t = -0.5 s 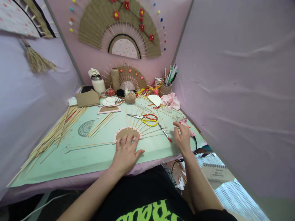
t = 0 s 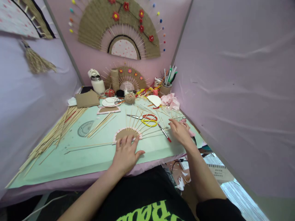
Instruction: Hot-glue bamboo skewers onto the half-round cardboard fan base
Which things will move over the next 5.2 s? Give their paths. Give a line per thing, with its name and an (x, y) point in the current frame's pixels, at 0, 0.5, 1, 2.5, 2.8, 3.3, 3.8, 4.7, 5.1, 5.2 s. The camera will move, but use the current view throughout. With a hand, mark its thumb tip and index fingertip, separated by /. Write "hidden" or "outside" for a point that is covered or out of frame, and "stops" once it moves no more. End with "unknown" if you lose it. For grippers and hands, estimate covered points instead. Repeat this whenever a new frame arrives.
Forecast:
left hand: (141, 148)/(138, 136) (141, 149)/(138, 136) (141, 149)/(139, 136) (141, 149)/(138, 136) (142, 148)/(138, 136) (142, 148)/(138, 136) (142, 148)/(138, 135) (145, 153)/(143, 137) stops
right hand: (171, 123)/(167, 121) (170, 122)/(165, 121) (169, 121)/(164, 120) (169, 122)/(165, 123) (168, 122)/(165, 128) (169, 122)/(166, 127) (171, 126)/(165, 123) (170, 137)/(166, 129) stops

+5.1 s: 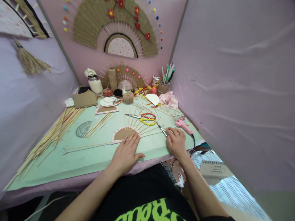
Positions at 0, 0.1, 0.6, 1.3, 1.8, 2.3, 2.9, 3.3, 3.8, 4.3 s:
left hand: (144, 152)/(140, 136) (144, 152)/(140, 136) (143, 152)/(141, 136) (144, 152)/(140, 136) (144, 153)/(140, 136) (144, 153)/(141, 135) (138, 139)/(141, 136) (139, 142)/(141, 138) stops
right hand: (169, 136)/(165, 129) (169, 136)/(165, 129) (168, 135)/(164, 130) (168, 135)/(164, 129) (168, 136)/(165, 128) (168, 135)/(166, 127) (163, 134)/(160, 129) stops

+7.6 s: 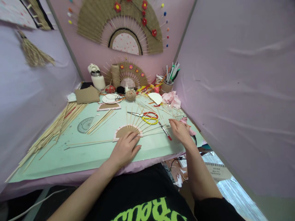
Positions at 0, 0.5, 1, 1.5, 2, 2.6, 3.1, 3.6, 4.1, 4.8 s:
left hand: (140, 144)/(141, 137) (141, 146)/(142, 137) (141, 147)/(143, 137) (141, 146)/(143, 137) (141, 147)/(143, 138) (141, 147)/(143, 137) (140, 145)/(142, 137) (129, 139)/(132, 139) (130, 140)/(133, 140) (130, 140)/(134, 140)
right hand: (171, 122)/(167, 120) (169, 121)/(165, 124) (169, 120)/(164, 123) (167, 118)/(162, 121) (168, 119)/(164, 123) (168, 119)/(164, 122) (180, 120)/(175, 119) (189, 125)/(188, 124) (185, 126)/(187, 124) (182, 126)/(185, 124)

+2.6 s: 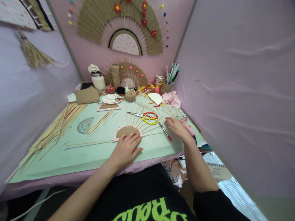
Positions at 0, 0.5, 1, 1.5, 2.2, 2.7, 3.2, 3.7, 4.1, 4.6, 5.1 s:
pink hot glue gun: (187, 126) (187, 126) (186, 126) (185, 125) (184, 125) (186, 123) (208, 119) (195, 125) (197, 126) (193, 128) (191, 126)
left hand: (141, 147)/(143, 137) (140, 145)/(142, 137) (129, 139)/(131, 139) (130, 140)/(133, 140) (130, 140)/(134, 140) (130, 141)/(133, 140) (130, 140)/(134, 140) (139, 124)/(140, 124) (154, 125)/(153, 125) (155, 124)/(152, 125) (123, 108)/(123, 109)
right hand: (168, 119)/(164, 123) (180, 121)/(175, 119) (189, 125)/(187, 124) (185, 126)/(187, 124) (182, 126)/(185, 124) (186, 124)/(186, 122) (206, 125)/(200, 123) (196, 129)/(188, 126) (198, 133)/(190, 130) (195, 133)/(186, 132) (191, 131)/(184, 131)

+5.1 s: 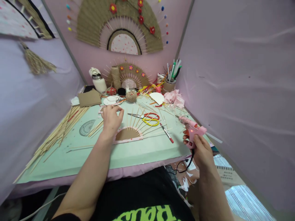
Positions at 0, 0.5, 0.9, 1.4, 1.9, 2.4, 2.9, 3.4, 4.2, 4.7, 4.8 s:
left hand: (122, 110)/(122, 110) (123, 115)/(124, 115) (133, 121)/(134, 120) (139, 126)/(140, 125) (139, 125)/(138, 128) (140, 126)/(140, 128) (140, 126)/(140, 128) (141, 125)/(140, 128) (142, 125)/(141, 127) (142, 122)/(141, 124) (142, 122)/(141, 124)
right hand: (193, 133)/(186, 132) (196, 128)/(192, 128) (196, 128)/(192, 128) (196, 125)/(191, 126) (196, 126)/(190, 127) (194, 125)/(189, 126) stops

